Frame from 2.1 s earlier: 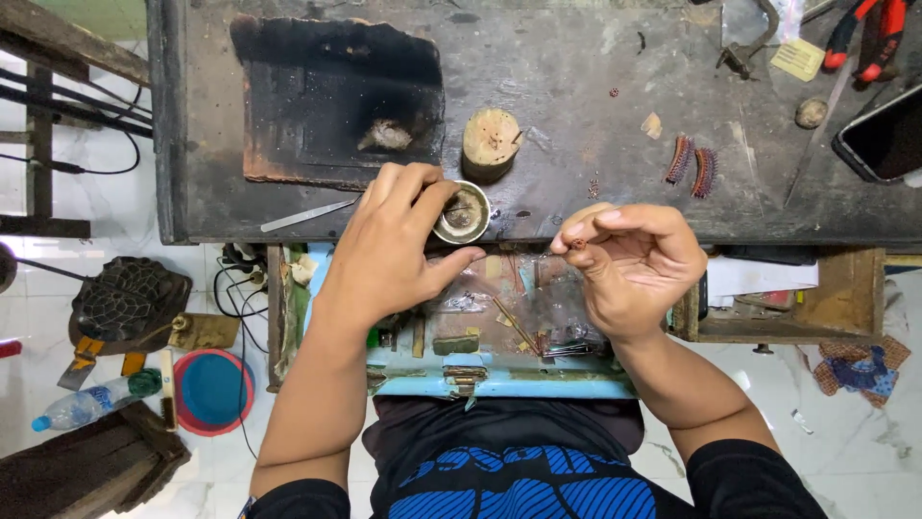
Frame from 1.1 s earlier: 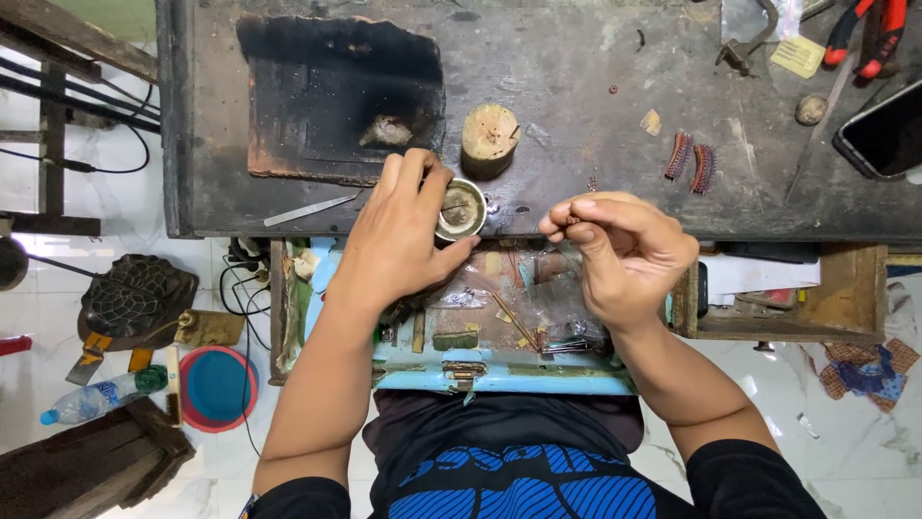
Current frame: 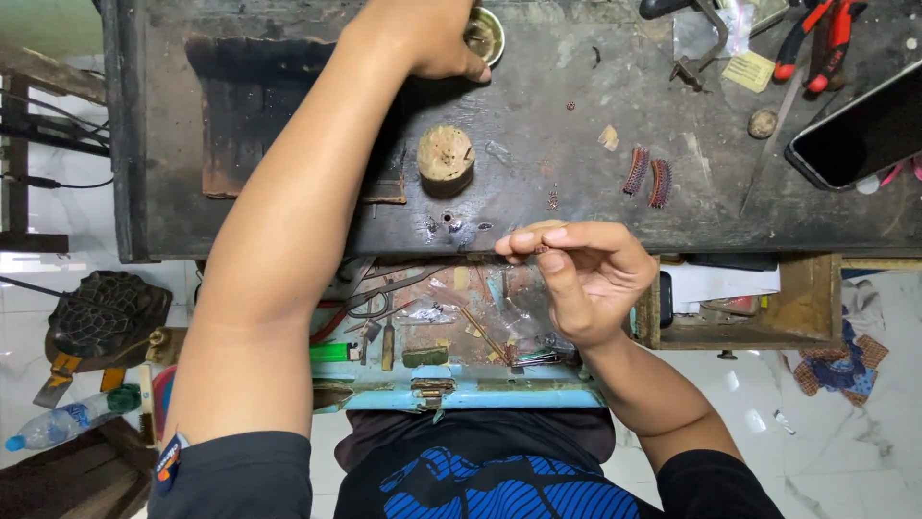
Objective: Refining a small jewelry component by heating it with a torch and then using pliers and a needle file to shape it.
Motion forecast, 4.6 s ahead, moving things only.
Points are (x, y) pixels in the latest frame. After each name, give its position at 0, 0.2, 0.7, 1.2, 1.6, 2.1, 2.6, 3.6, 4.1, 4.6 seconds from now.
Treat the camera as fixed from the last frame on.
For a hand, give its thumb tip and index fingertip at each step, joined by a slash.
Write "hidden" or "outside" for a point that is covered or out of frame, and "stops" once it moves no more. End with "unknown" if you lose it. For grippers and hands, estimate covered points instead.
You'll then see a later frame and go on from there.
small round metal cup: (399, 67) (414, 69) (457, 76) stops
tiny copper jewelry component: (542, 249) (543, 249) (529, 243) (501, 222) (506, 268) (500, 272) (499, 275) (471, 311) (477, 315) (483, 313)
right hand: (548, 252)/(556, 241) (551, 251)/(555, 242) (537, 247)/(546, 242) (502, 229)/(507, 219) (506, 273)/(510, 263) (498, 278)/(504, 262) (496, 286)/(501, 262) (469, 318)/(472, 302) (484, 324)/(488, 306) (491, 317)/(499, 305)

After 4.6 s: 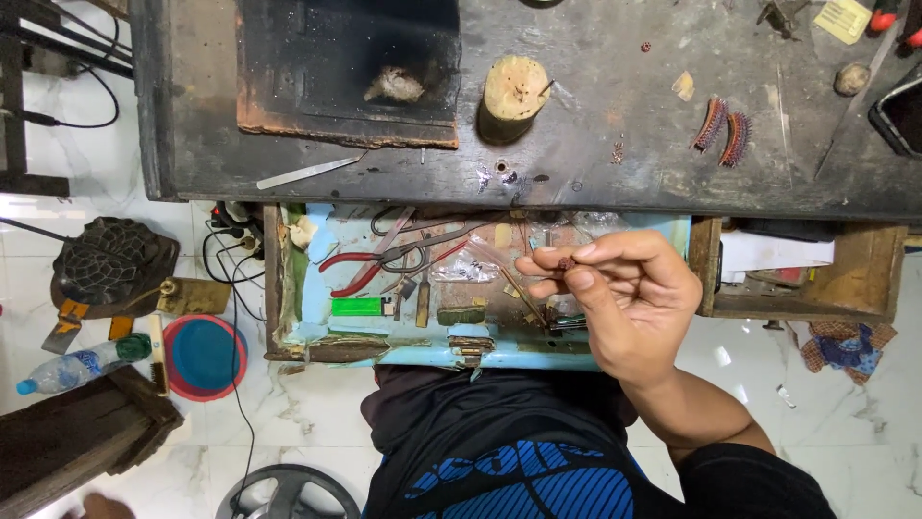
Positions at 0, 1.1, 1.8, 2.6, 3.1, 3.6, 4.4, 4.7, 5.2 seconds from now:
tiny copper jewelry component: (566, 264) (576, 204) (576, 229) (607, 260) (587, 230) (560, 200) (560, 194) (551, 193) (553, 191)
thin needle file: hidden hidden (420, 281) (460, 219) (461, 222) (497, 234) (526, 226) (525, 224) (534, 222)
right hand: (576, 269)/(584, 257) (577, 208)/(585, 196) (579, 224)/(589, 221) (614, 258)/(621, 257) (584, 234)/(598, 233) (567, 200)/(567, 198) (567, 199)/(566, 193) stops

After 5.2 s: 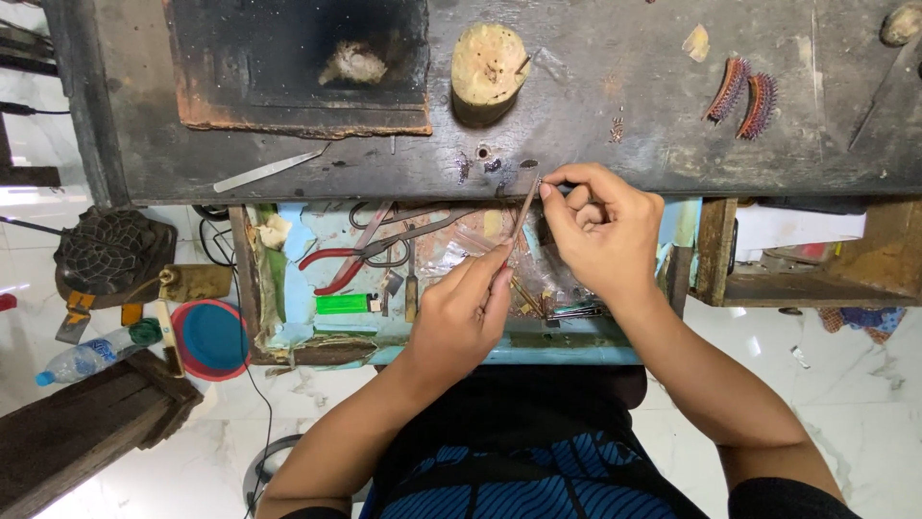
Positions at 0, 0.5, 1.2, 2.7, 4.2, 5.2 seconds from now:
tiny copper jewelry component: (542, 182) (540, 181) (539, 181) (539, 182) (562, 237) (527, 304)
thin needle file: (520, 221) (525, 214) (525, 211) (527, 204) (440, 254) (494, 240)
left hand: (508, 271)/(516, 249) (515, 267)/(524, 255) (516, 262)/(524, 244) (516, 251)/(528, 232) (426, 294)/(433, 271) (519, 323)/(515, 320)
right hand: (554, 188)/(551, 184) (554, 188)/(552, 180) (550, 185)/(550, 176) (548, 184)/(549, 176) (573, 242)/(567, 232) (544, 308)/(568, 278)

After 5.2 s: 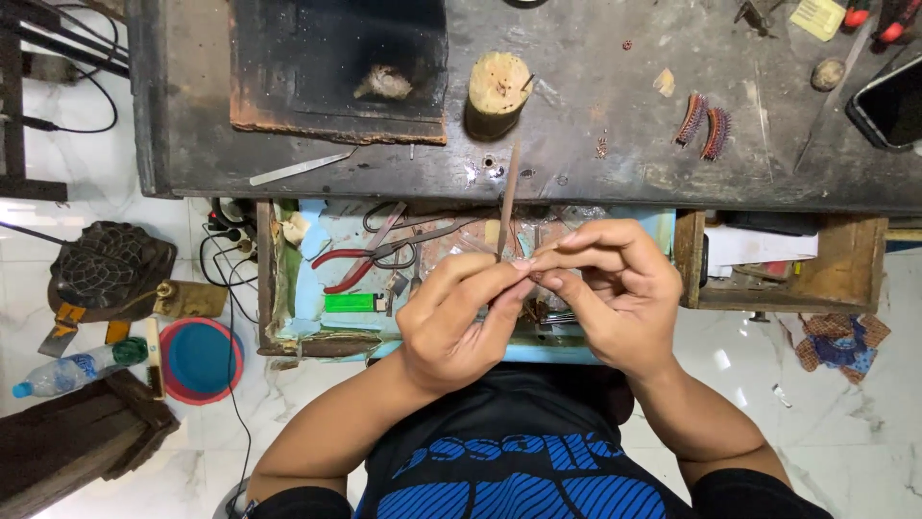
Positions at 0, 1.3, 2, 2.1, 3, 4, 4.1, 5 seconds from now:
tiny copper jewelry component: (532, 271) (547, 266) (548, 264) (550, 261) (528, 174) (530, 176) stops
thin needle file: (509, 202) (543, 191) (535, 183) (536, 178) (499, 210) (507, 206) (508, 206) (518, 199)
left hand: (527, 275)/(525, 267) (529, 266)/(528, 267) (531, 257)/(521, 259) (528, 252)/(519, 254) (482, 247)/(495, 217) (499, 251)/(503, 228) (500, 252)/(503, 227) (509, 248)/(515, 219)
right hand: (546, 274)/(567, 247) (565, 268)/(588, 231) (563, 263)/(579, 225) (565, 255)/(579, 218) (537, 179)/(530, 176) (539, 181)/(540, 177) (537, 181)/(537, 178) (538, 183)/(542, 184)

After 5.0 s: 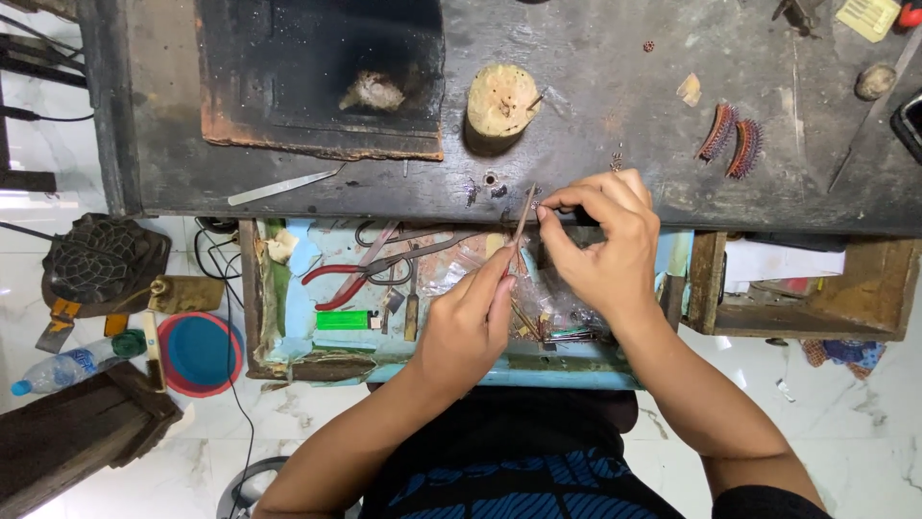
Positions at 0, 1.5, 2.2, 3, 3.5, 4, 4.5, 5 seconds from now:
thin needle file: (520, 228) (522, 228) (529, 211) (527, 218) (533, 196) (519, 223) (520, 222) (531, 198)
left hand: (510, 281)/(516, 249) (497, 279)/(514, 251) (500, 263)/(517, 237) (494, 269)/(515, 238) (498, 247)/(520, 222) (485, 279)/(506, 253) (491, 272)/(510, 248) (501, 255)/(519, 228)

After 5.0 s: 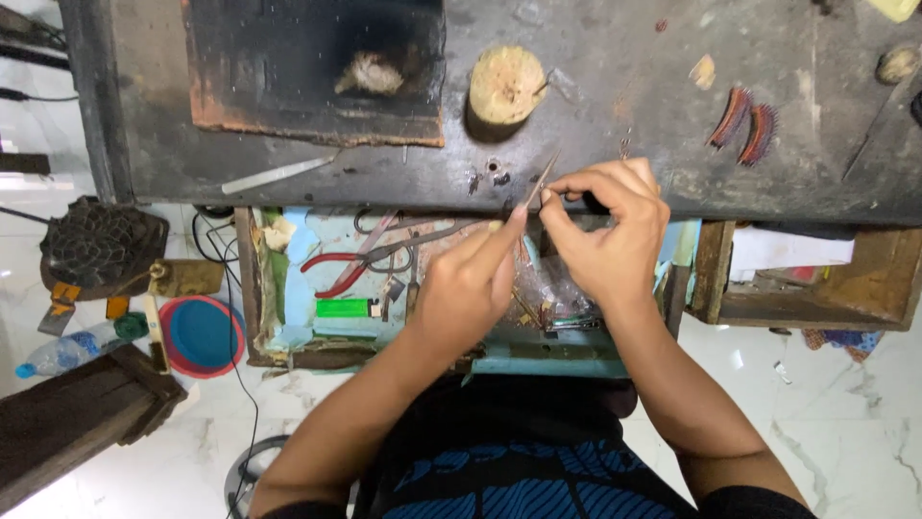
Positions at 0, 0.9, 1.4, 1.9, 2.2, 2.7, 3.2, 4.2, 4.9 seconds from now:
thin needle file: (534, 190) (538, 189) (524, 214) (501, 215) (516, 217) (535, 190) (537, 185) (531, 193) (531, 191)
left hand: (503, 250)/(522, 222) (503, 244)/(525, 220) (490, 256)/(512, 234) (475, 270)/(495, 244) (487, 273)/(506, 249) (496, 248)/(516, 229) (499, 239)/(523, 222) stops

